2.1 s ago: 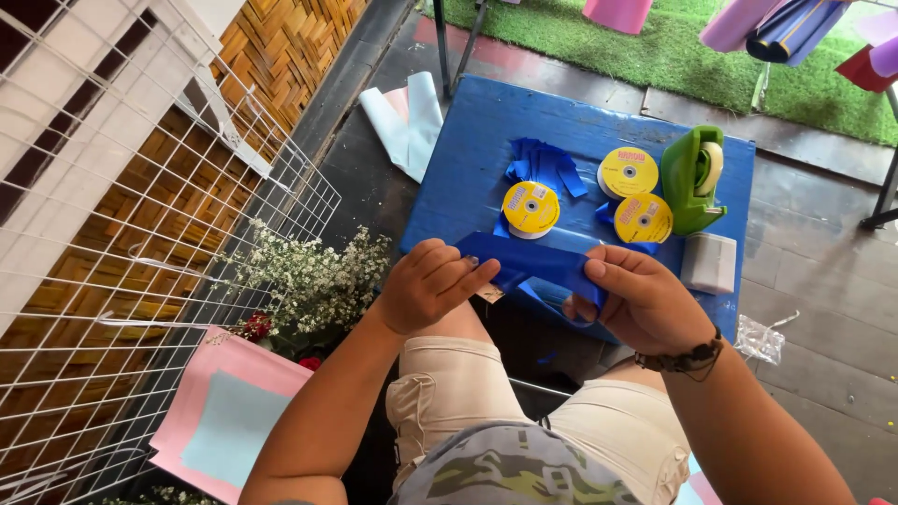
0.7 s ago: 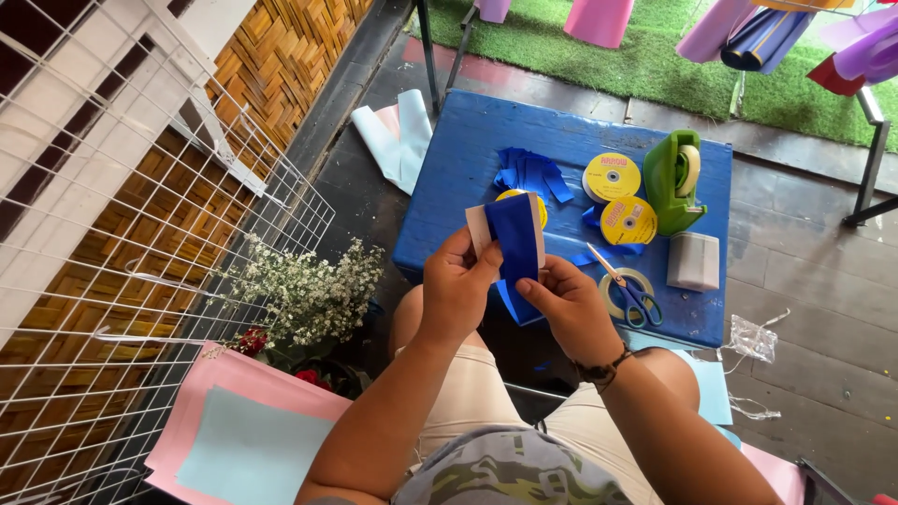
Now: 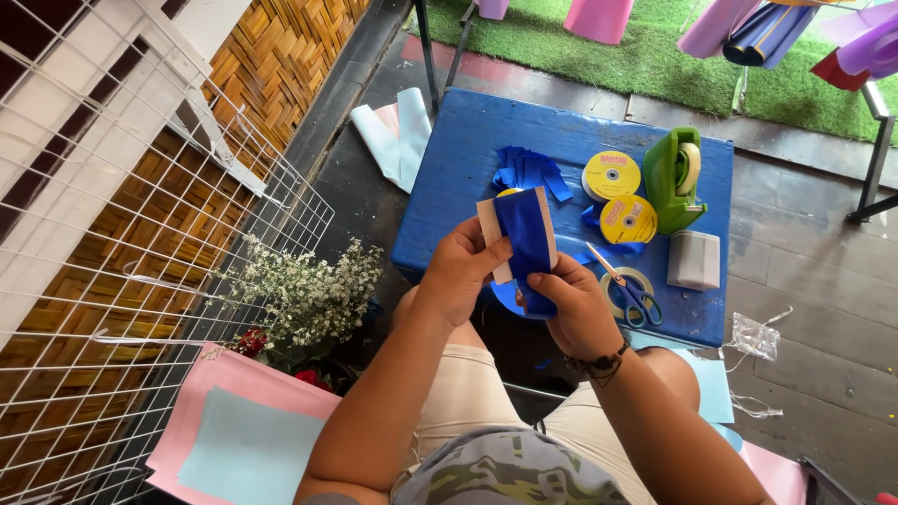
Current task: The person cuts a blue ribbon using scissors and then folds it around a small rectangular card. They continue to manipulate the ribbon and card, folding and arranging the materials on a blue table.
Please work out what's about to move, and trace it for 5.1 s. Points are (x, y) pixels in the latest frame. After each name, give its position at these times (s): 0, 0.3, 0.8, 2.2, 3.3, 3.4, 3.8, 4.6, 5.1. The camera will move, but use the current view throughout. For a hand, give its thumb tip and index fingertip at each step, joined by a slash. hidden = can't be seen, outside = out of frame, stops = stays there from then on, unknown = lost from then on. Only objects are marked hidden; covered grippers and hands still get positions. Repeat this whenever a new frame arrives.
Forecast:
blue satin ribbon: (525, 244) (524, 243) (518, 238) (516, 258) (522, 234) (530, 249) (510, 304) (482, 240) (567, 220)
small rectangular card: (516, 234) (516, 233) (513, 240) (511, 254) (518, 234) (526, 251) (505, 317) (476, 278) (543, 267)
yellow ribbon spool: (514, 195) (514, 195) (514, 195) (514, 195) (514, 195) (514, 195) (514, 195) (517, 231) (540, 218)
left hand: (516, 237)/(510, 227) (501, 235)/(500, 228) (521, 235)/(505, 261) (526, 216)/(521, 212) (531, 243)/(515, 258) (535, 267)/(517, 273) (509, 330)/(493, 297) (479, 287)/(459, 267) (549, 280)/(539, 265)
right hand: (522, 272)/(529, 270) (526, 275)/(534, 271) (531, 270)/(520, 262) (514, 277)/(514, 301) (525, 306)/(522, 301) (527, 296)/(523, 289) (538, 237)/(522, 220) (482, 192)/(470, 161) (597, 186)/(602, 142)

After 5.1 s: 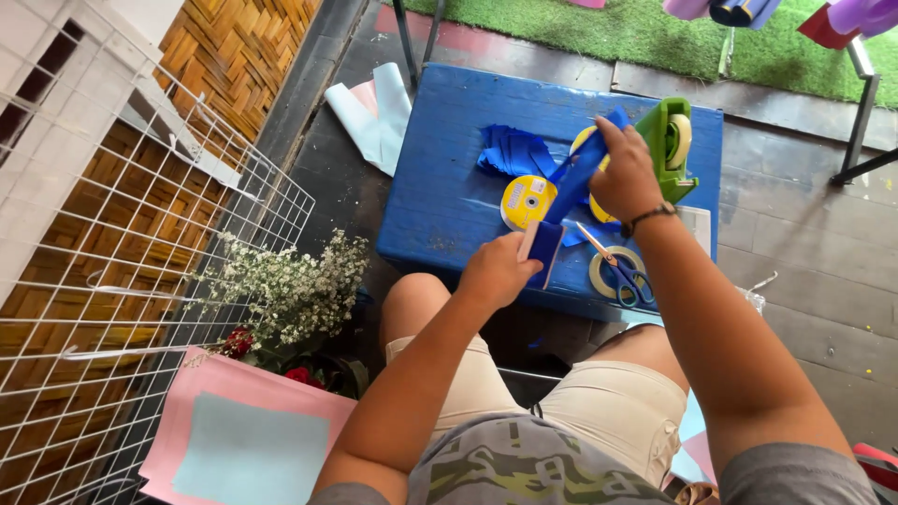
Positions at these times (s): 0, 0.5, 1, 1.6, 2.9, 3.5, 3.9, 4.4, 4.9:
blue satin ribbon: (561, 203) (594, 300) (504, 268) (515, 264) (501, 226) (514, 236) (526, 243) (534, 247) (511, 235)
small rectangular card: (539, 254) (533, 291) (501, 268) (484, 256) (476, 210) (483, 222) (510, 249) (528, 249) (503, 230)
left hand: (546, 268)/(535, 252) (517, 294)/(516, 300) (478, 259)/(498, 257) (465, 248)/(484, 250) (449, 189)/(460, 215) (455, 202)/(465, 218) (512, 255)/(501, 242) (528, 269)/(512, 248) (493, 213)/(497, 232)
right hand: (591, 165)/(596, 118) (619, 344)/(616, 335) (549, 283)/(518, 260) (549, 278)/(548, 292) (542, 277)/(550, 285) (548, 278)/(556, 292) (531, 263)/(542, 216) (538, 255)/(538, 269) (528, 274)/(530, 263)

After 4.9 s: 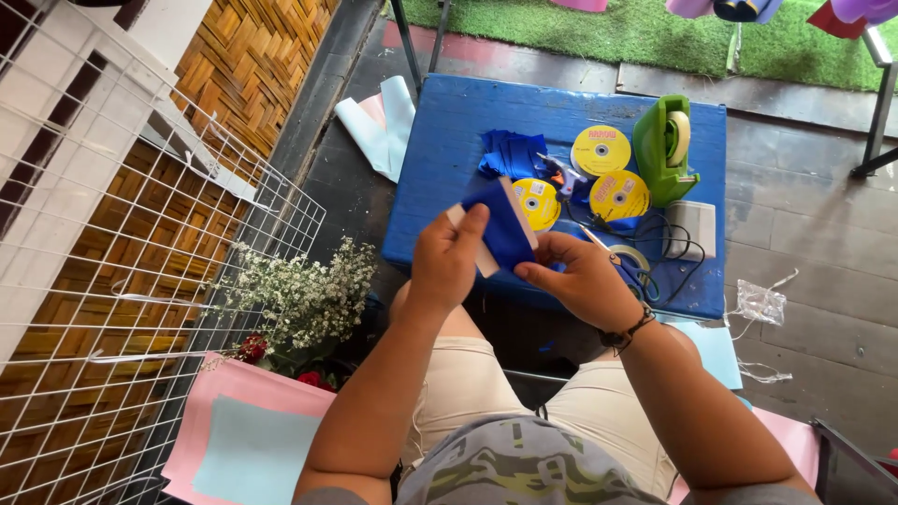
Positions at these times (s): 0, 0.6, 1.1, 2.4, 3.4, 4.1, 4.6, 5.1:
blue satin ribbon: (501, 231) (462, 213) (483, 226) (481, 254) (471, 231) (482, 233) (484, 238) (481, 241)
small rectangular card: (492, 227) (448, 205) (474, 226) (475, 254) (462, 233) (476, 234) (479, 237) (477, 242)
blue-handled scissors: (622, 265) (622, 265) (622, 265) (622, 265) (617, 252) (639, 236) (547, 288) (534, 270)
left hand: (481, 210)/(487, 229) (425, 196)/(441, 208) (466, 201)/(475, 229) (502, 278)/(494, 278) (494, 230)/(480, 222) (506, 232)/(493, 227) (510, 235)/(497, 232) (510, 240)/(495, 237)
right hand: (518, 269)/(521, 259) (533, 297)/(520, 240) (492, 251)/(498, 266) (510, 272)/(509, 280) (636, 290)/(633, 264) (609, 272)/(629, 235) (531, 337)/(522, 305) (510, 316)/(513, 295)

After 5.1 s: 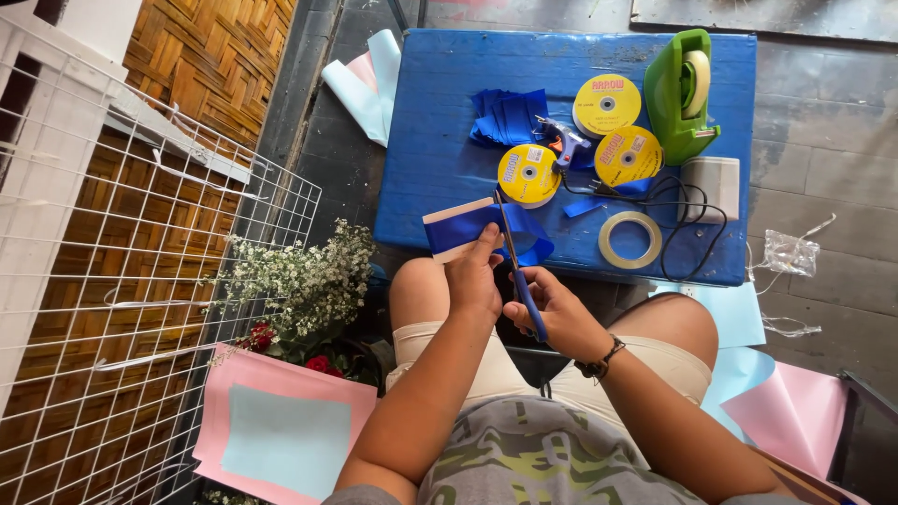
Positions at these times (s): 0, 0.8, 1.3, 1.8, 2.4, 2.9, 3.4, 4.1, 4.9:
blue satin ribbon: (467, 229) (465, 230) (466, 227) (467, 228) (508, 248) (516, 253) (476, 255) (527, 290) (525, 292)
small rectangular card: (463, 230) (463, 230) (462, 228) (463, 230) (506, 252) (513, 256) (475, 254) (526, 287) (524, 291)
blue-handled scissors: (516, 272) (517, 267) (518, 263) (519, 260) (563, 211) (558, 224) (601, 305) (590, 304) (580, 303)
left hand: (498, 227)/(483, 223) (501, 225)/(487, 222) (498, 222)/(483, 217) (500, 227)/(485, 222) (555, 270)/(537, 257) (522, 256)/(506, 268) (475, 258)/(481, 249) (524, 289)/(520, 292) (511, 288)/(508, 298)
right hand: (503, 309)/(507, 283) (505, 308)/(510, 281) (506, 303)/(513, 277) (506, 297)/(512, 279) (534, 257)/(544, 215) (525, 261)/(537, 231) (654, 356)/(588, 331) (642, 346)/(583, 330) (618, 343)/(598, 333)

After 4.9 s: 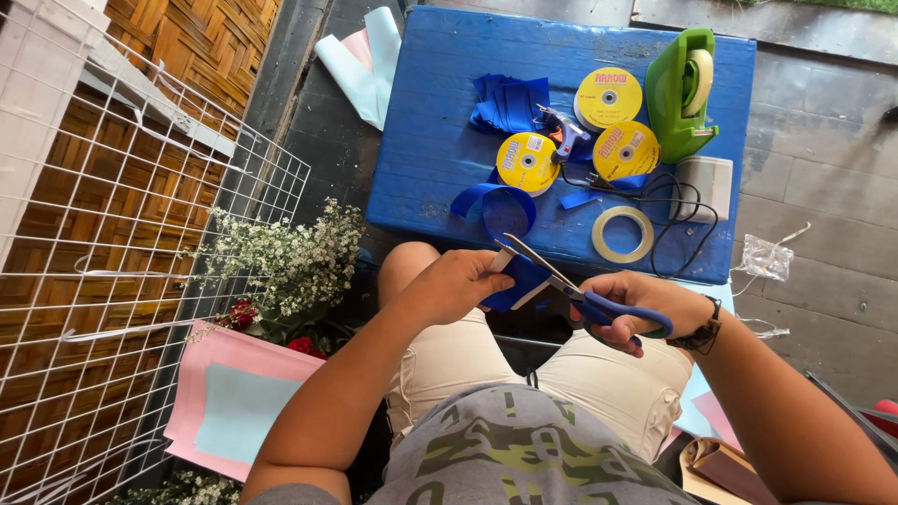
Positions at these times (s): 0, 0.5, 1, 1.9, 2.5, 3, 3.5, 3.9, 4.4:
blue satin ribbon: (522, 282) (519, 291) (519, 283) (509, 260) (478, 226) (512, 259) (532, 283) (537, 287) (539, 302)
small rectangular card: (521, 281) (519, 289) (520, 281) (509, 269) (481, 232) (510, 264) (533, 287) (536, 293) (537, 308)
blue-handled scissors: (579, 295) (571, 302) (596, 267) (532, 249) (602, 308) (621, 321) (616, 327) (608, 333) (596, 341)
left hand: (509, 277)/(504, 287) (509, 286)/(510, 293) (512, 283)/(515, 279) (511, 287)/(504, 231) (484, 231)/(501, 227) (513, 270)/(512, 276) (530, 295)/(536, 294) (531, 300)/(534, 304) (540, 311)/(534, 321)
right hand: (615, 335)/(593, 326) (605, 343)/(579, 336) (606, 315)/(574, 284) (533, 276)/(530, 241) (648, 371)/(566, 321) (682, 370)/(579, 340) (662, 381)/(596, 362) (640, 384)/(597, 367) (624, 396)/(580, 373)

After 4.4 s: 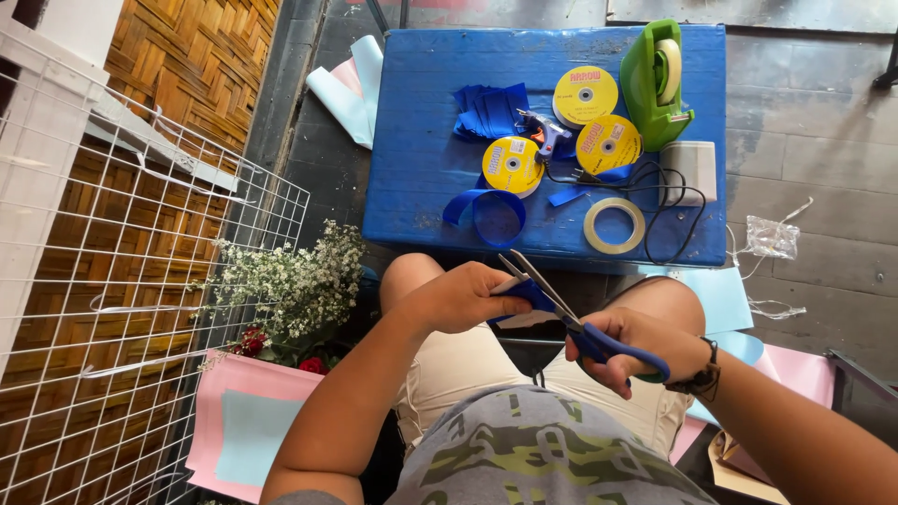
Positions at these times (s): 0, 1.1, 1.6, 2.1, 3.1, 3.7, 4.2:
blue satin ribbon: (526, 296) (466, 267) (479, 249) (514, 239) (530, 233) stops
small rectangular card: (525, 302) (470, 266) (480, 247) (511, 237) (496, 227) (501, 230) (507, 230)
blue-handled scissors: (575, 324) (604, 228) (603, 224) (597, 217) stops
left hand: (528, 304)/(523, 315) (473, 253)/(474, 253) (480, 236)/(478, 236) (525, 227)/(518, 227) (519, 227)/(504, 220) stops
right hand: (613, 378)/(572, 361) (636, 252)/(627, 223) (640, 234)/(625, 216) (523, 246)/(524, 240) (552, 218)/(537, 229) (546, 227)/(542, 230) (539, 230)/(543, 227)

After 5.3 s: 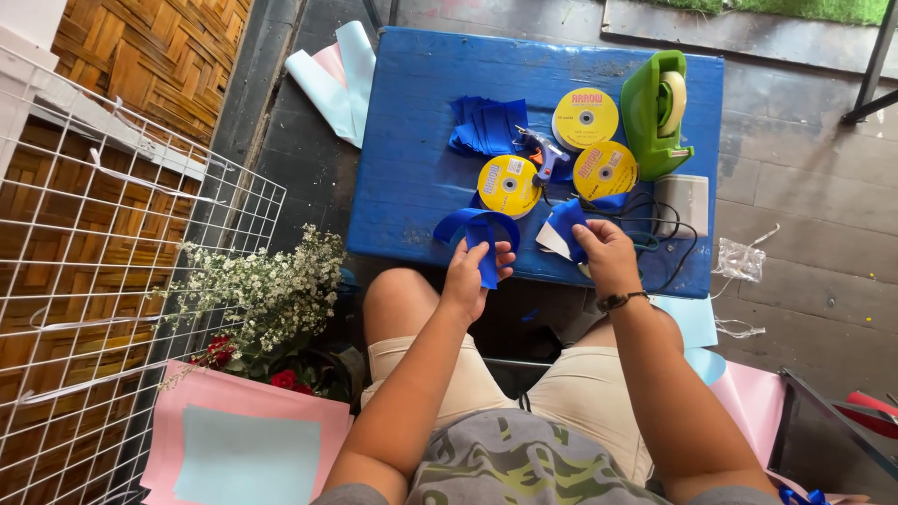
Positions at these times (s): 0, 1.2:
right hand: (574, 228)/(576, 226) (518, 265)/(511, 265)

